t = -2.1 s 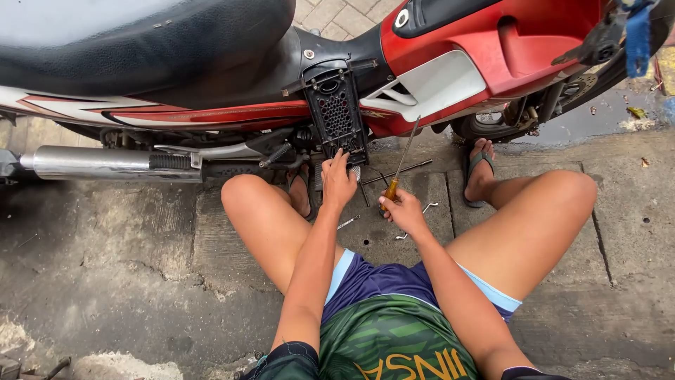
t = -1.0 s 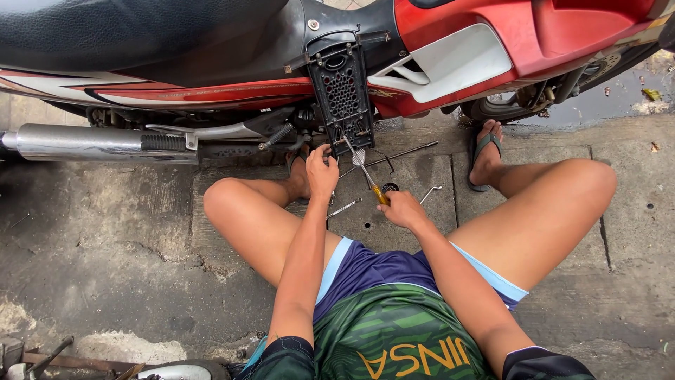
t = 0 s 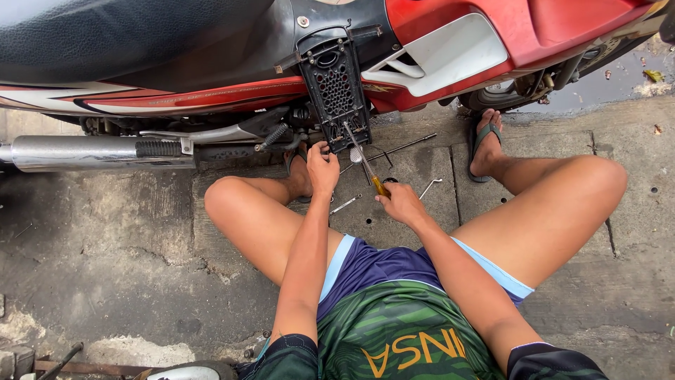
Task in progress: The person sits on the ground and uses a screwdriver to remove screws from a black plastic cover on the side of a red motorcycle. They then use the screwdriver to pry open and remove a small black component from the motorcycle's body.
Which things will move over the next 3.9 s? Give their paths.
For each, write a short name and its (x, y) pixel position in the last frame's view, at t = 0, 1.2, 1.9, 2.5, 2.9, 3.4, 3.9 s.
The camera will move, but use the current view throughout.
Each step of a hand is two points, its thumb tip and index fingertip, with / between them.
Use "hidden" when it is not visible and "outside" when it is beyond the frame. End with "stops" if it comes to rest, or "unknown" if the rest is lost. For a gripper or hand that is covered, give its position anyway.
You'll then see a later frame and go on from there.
screwdriver with yellow handle: (366, 165) (403, 186) (405, 180) (415, 186) (411, 179) stops
black perforated plastic rack with brackets: (334, 90) (334, 90) (350, 99) (323, 91) (352, 105) (309, 103) (328, 83)
left hand: (329, 156)/(325, 144) (332, 105)/(323, 100) (334, 118)/(336, 114) (306, 96)/(318, 113) (331, 115)/(335, 138) (299, 108)/(296, 103) (309, 87)/(310, 87)
right hand: (379, 198)/(383, 188) (396, 197)/(402, 187) (391, 194)/(391, 190) (398, 199)/(397, 195) (395, 194)/(396, 190) (389, 182)/(394, 185) (388, 184)/(393, 186)

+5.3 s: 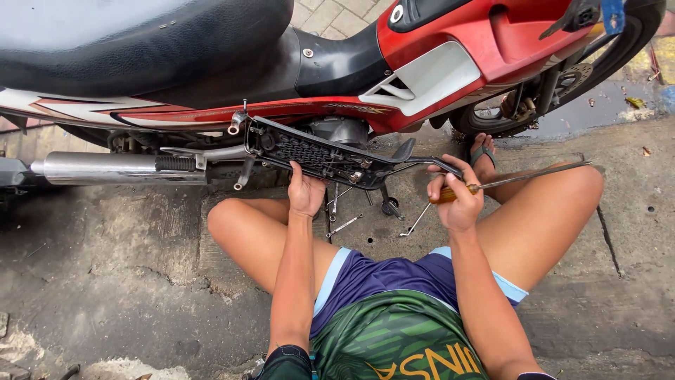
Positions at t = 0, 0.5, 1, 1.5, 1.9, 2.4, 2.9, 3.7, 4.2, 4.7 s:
screwdriver with yellow handle: (501, 182) (518, 211) (391, 228) (347, 257) (295, 173) (271, 118) (424, 170) (416, 179) (381, 181) (326, 153)
black perforated plastic rack with brackets: (322, 155) (365, 167) (397, 165) (370, 159) (345, 121) (325, 102) (353, 99) stops
left hand: (292, 160)/(310, 145) (336, 165)/(368, 175) (389, 188)/(388, 184) (388, 184)/(383, 178) (357, 173)/(348, 172) (340, 161)/(341, 150) (339, 141)/(334, 132) (336, 146)/(327, 138) (387, 169)/(397, 179) (327, 141)/(334, 154)
right hand: (449, 176)/(445, 157) (455, 167)/(444, 166) (378, 185)/(371, 187) (345, 212)/(343, 208) (303, 155)/(308, 155) (294, 125)/(286, 88) (406, 180)/(400, 174) (405, 189)/(402, 190) (386, 196)/(381, 207) (406, 183)/(400, 189)

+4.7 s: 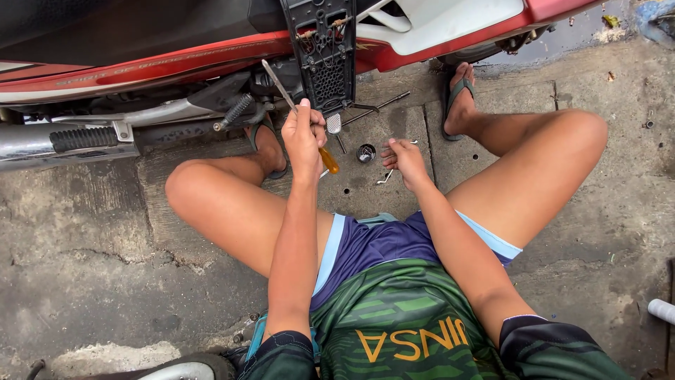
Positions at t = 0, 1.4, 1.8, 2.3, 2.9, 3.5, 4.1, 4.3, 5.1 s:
screwdriver with yellow handle: (303, 120) (267, 123) (280, 118) (328, 152) (369, 166) (365, 162) (372, 166) (372, 165) (378, 168)
small black cup of screws: (366, 153) (366, 153) (366, 171) (393, 165) (403, 162) (403, 156) (406, 159) (407, 159) (408, 166)
left hand: (303, 102)/(314, 120) (285, 111)/(291, 106) (299, 107)/(307, 102) (343, 146)/(353, 144) (390, 172)/(386, 147) (385, 163)/(383, 143) (391, 162)/(390, 152) (391, 161)/(390, 151) (399, 168)/(394, 157)
right hand: (392, 139)/(384, 144) (365, 176)/(371, 158) (370, 176)/(373, 174) (405, 179)/(408, 179) (418, 182)/(415, 178) (417, 181)/(420, 170) (422, 177)/(418, 157) (427, 177)/(423, 155) (420, 183)/(413, 169)

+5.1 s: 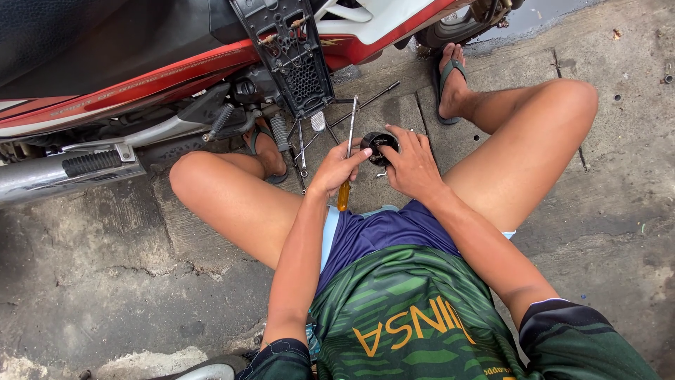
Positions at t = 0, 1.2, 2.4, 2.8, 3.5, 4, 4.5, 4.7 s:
screwdriver with yellow handle: (349, 154) (351, 154) (364, 160) (364, 159) (352, 152) (351, 153) (350, 150) (343, 141)
left hand: (368, 150)/(366, 141) (371, 151)/(367, 143) (387, 162)/(378, 152) (385, 163)/(378, 153) (372, 147)/(368, 142) (372, 147)/(366, 144) (372, 145)/(367, 140) (365, 132)/(359, 129)
right hand: (392, 163)/(383, 150) (395, 167)/(388, 155) (393, 167)/(393, 164) (392, 167)/(397, 165) (416, 134)/(416, 135) (444, 134)/(444, 117) (394, 142)/(400, 141) (398, 143)/(404, 150)

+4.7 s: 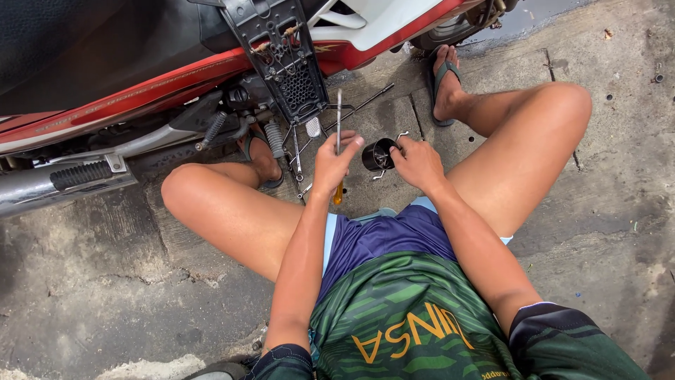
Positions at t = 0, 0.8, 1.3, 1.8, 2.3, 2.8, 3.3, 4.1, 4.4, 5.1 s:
screwdriver with yellow handle: (339, 149) (275, 134) (320, 122) (335, 154) (338, 160) (336, 168) (337, 159) (339, 159) (340, 158) (313, 137)
small black cup of screws: (379, 155) (381, 179) (351, 148) (356, 142) (354, 149) (345, 157) (348, 153) (348, 160) (349, 159) (362, 158)
left hand: (362, 140)/(355, 136) (278, 120)/(291, 125) (329, 128)/(327, 130) (343, 148)/(347, 143) (345, 157)/(347, 148) (351, 158)/(349, 158) (343, 157)/(344, 146) (338, 159)/(343, 158) (344, 160)/(345, 159) (331, 128)/(327, 120)
right hand: (394, 149)/(400, 155) (384, 174)/(396, 177) (360, 145)/(370, 152) (367, 144)/(375, 156) (365, 147)/(374, 160) (355, 166)/(369, 173) (359, 152)/(370, 164) (356, 159)/(368, 169) (357, 158)/(370, 169) (370, 154)/(378, 160)

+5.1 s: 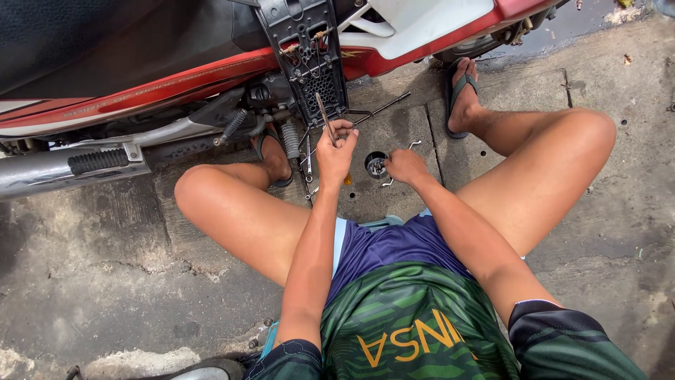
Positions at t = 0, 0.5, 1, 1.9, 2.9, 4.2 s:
screwdriver with yellow handle: (334, 141) (317, 142) (306, 139) (330, 150) (347, 171) (302, 127)
small black cup of screws: (377, 165) (389, 181) (369, 160) (366, 153) (366, 153) hidden
left hand: (353, 134)/(349, 126) (337, 131)/(339, 119) (324, 126)/(325, 121) (343, 134)/(345, 131) (364, 178)/(364, 174) (302, 108)/(315, 103)
right hand: (386, 161)/(393, 168) (396, 176)/(404, 181) (375, 160)/(382, 166) (395, 144)/(398, 153) (374, 184)/(372, 180) (373, 163)/(375, 162)

